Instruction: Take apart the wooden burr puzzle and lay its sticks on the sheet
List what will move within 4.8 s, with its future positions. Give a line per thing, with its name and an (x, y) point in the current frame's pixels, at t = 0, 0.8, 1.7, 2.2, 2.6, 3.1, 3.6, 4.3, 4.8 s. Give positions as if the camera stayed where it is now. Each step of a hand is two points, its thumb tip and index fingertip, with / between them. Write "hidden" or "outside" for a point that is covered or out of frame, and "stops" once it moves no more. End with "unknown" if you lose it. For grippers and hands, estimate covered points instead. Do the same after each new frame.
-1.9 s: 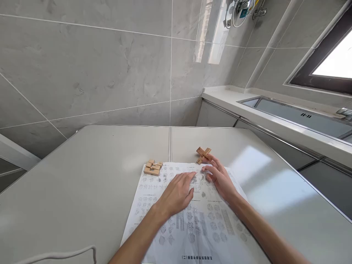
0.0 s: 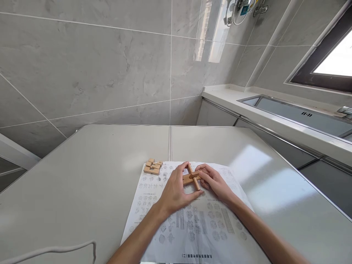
wooden puzzle stick with closed slot: (193, 177) (192, 177) (192, 177) (192, 178) (192, 177) (191, 177) (191, 178) (192, 179) (200, 172)
wooden puzzle stick with side notch: (193, 177) (192, 177) (192, 177) (192, 178) (192, 177) (191, 177) (191, 178) (192, 179) (201, 173)
wooden puzzle stick with side notch: (194, 177) (193, 177) (193, 177) (192, 177) (192, 177) (193, 177) (193, 178) (193, 180) (201, 172)
right hand: (199, 171)/(196, 173) (197, 170)/(195, 174) (197, 170)/(196, 173) (197, 171)/(195, 174) (196, 171)/(195, 174) (197, 171)/(195, 173) (197, 172)/(195, 175) (199, 173)/(196, 175) (202, 172)/(205, 178)

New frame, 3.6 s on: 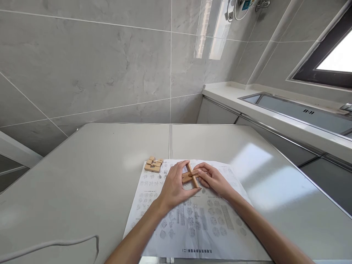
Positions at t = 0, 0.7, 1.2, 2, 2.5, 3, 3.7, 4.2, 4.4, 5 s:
wooden puzzle stick with closed slot: (191, 175) (192, 177) (200, 170) (202, 169) (198, 165) (197, 168) (192, 176) (193, 177) (194, 179) (189, 175)
wooden puzzle stick with side notch: (191, 175) (188, 178) (196, 172) (199, 170) (197, 166) (195, 169) (193, 177) (194, 178) (193, 178) (197, 170)
wooden puzzle stick with side notch: (193, 175) (193, 177) (201, 170) (203, 169) (198, 166) (198, 170) (192, 175) (192, 175) (192, 175) (189, 171)
left hand: (199, 189)/(191, 163) (198, 187)/(194, 164) (201, 184)/(190, 162) (192, 174)/(196, 178) (189, 170)/(194, 171) (195, 176)/(191, 162) (199, 191)/(191, 160) (196, 185)/(194, 162) (197, 186)/(196, 163) (194, 181)/(188, 159)
right hand: (197, 169)/(195, 172) (199, 170)/(196, 173) (202, 170)/(205, 176) (205, 169)/(208, 178) (205, 164)/(200, 168) (203, 168)/(202, 169) (200, 175)/(197, 176) (199, 186)/(191, 165) (196, 188)/(190, 165) (201, 172)/(196, 161)

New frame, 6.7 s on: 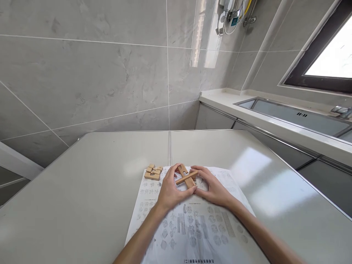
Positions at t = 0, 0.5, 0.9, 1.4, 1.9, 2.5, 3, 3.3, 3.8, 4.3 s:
wooden puzzle stick with closed slot: (187, 177) (189, 179) (189, 182) (197, 183) (201, 183) (201, 182) (200, 186) stops
left hand: (194, 187)/(183, 165) (197, 191)/(187, 167) (194, 185)/(192, 170) (195, 190)/(193, 172) (185, 178)/(191, 174) (185, 178)/(182, 166) (186, 183)/(186, 174) stops
right hand: (194, 188)/(190, 171) (199, 179)/(198, 178) (200, 181)/(199, 181) (204, 174)/(201, 177) (208, 172)/(204, 176) (202, 168)/(200, 171) (200, 171)/(199, 174) stops

